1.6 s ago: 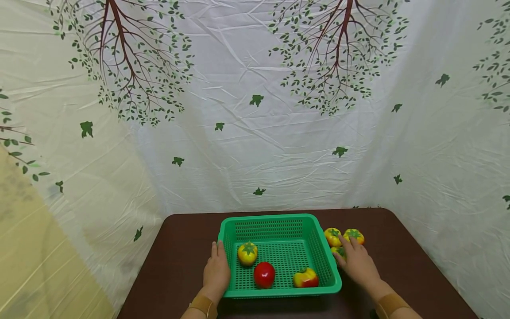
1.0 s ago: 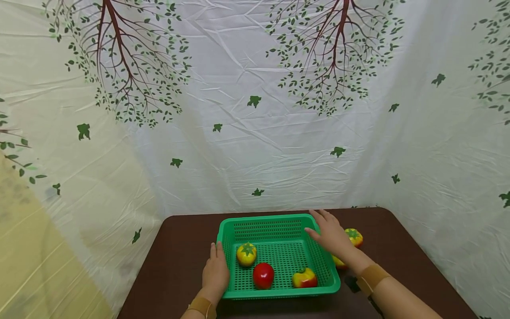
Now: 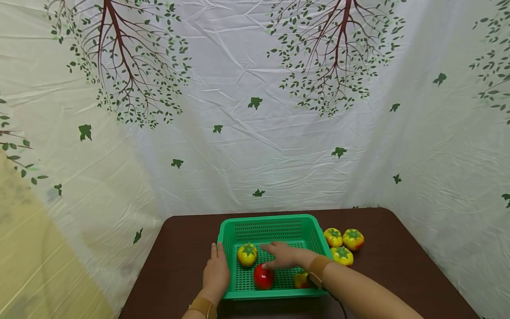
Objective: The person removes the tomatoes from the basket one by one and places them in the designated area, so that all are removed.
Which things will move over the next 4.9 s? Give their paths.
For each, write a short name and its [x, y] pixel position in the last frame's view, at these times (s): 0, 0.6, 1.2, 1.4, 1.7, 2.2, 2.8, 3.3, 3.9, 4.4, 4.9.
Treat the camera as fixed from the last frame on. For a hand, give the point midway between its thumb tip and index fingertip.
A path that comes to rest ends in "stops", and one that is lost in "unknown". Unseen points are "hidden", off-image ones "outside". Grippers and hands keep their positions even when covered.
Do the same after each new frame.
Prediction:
red and yellow tomato: [264, 277] [264, 276] [265, 278] [266, 278] [268, 278] [269, 274] [271, 268] [274, 267] [274, 266] [277, 266] [281, 264]
right hand: [270, 255] [272, 271] [271, 276] [272, 277] [274, 277] [271, 270] [275, 267] [279, 268] [281, 267] [280, 264] [284, 261]

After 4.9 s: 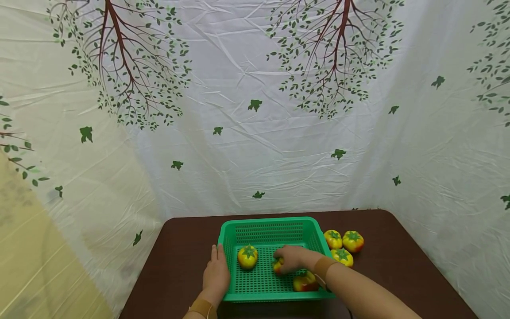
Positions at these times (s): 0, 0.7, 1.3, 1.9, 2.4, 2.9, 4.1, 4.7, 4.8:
red and yellow tomato: [280, 266] [281, 263] [284, 242] [298, 226] [314, 222] [335, 222] [356, 241] [356, 246] [356, 246]
right hand: [284, 263] [287, 259] [289, 240] [303, 224] [319, 220] [339, 221] [360, 238] [360, 243] [360, 243]

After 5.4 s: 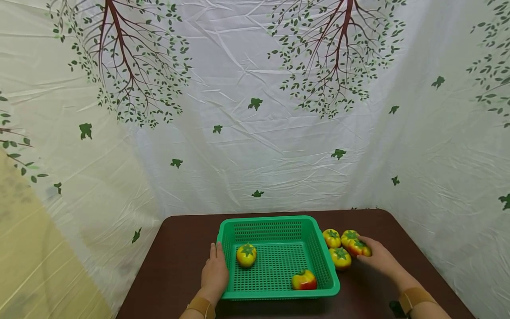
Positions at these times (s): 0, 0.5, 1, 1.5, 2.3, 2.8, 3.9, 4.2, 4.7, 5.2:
red and yellow tomato: [359, 249] [359, 250] [360, 255] [358, 259] [357, 257] [356, 256] [356, 257] [355, 258] [357, 259] [359, 260]
right hand: [364, 245] [364, 246] [363, 251] [362, 254] [361, 252] [359, 250] [359, 245] [358, 243] [345, 232] [318, 221]

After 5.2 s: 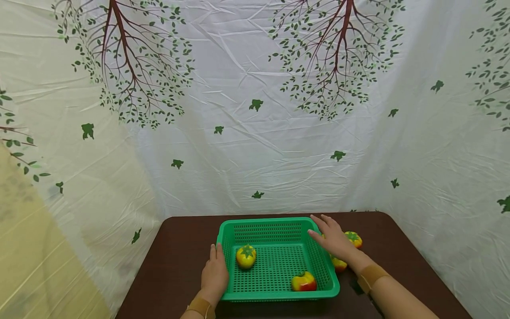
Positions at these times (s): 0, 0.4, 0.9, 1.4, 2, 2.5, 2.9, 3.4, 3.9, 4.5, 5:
red and yellow tomato: [304, 282] [304, 282] [304, 282] [304, 282] [304, 282] [304, 282] [304, 281] [304, 281] [297, 272] [297, 270] [295, 265]
right hand: [317, 222] [299, 222] [276, 233] [268, 245] [270, 274] [288, 285] unknown

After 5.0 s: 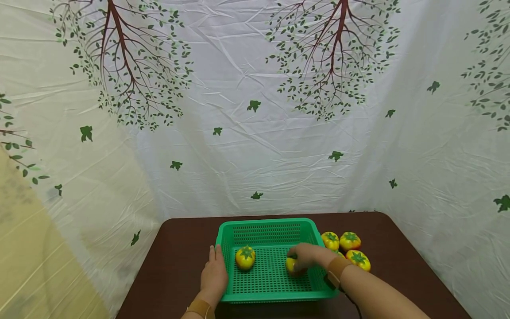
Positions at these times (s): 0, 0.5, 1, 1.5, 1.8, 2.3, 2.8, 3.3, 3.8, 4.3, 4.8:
red and yellow tomato: [295, 264] [303, 248] [321, 237] [343, 244] [348, 251] [351, 262] [353, 271] [354, 278] [353, 283] [349, 281] [348, 281]
right hand: [298, 261] [306, 245] [323, 236] [345, 241] [350, 247] [352, 260] [355, 269] [355, 275] [353, 278] [350, 277] [348, 277]

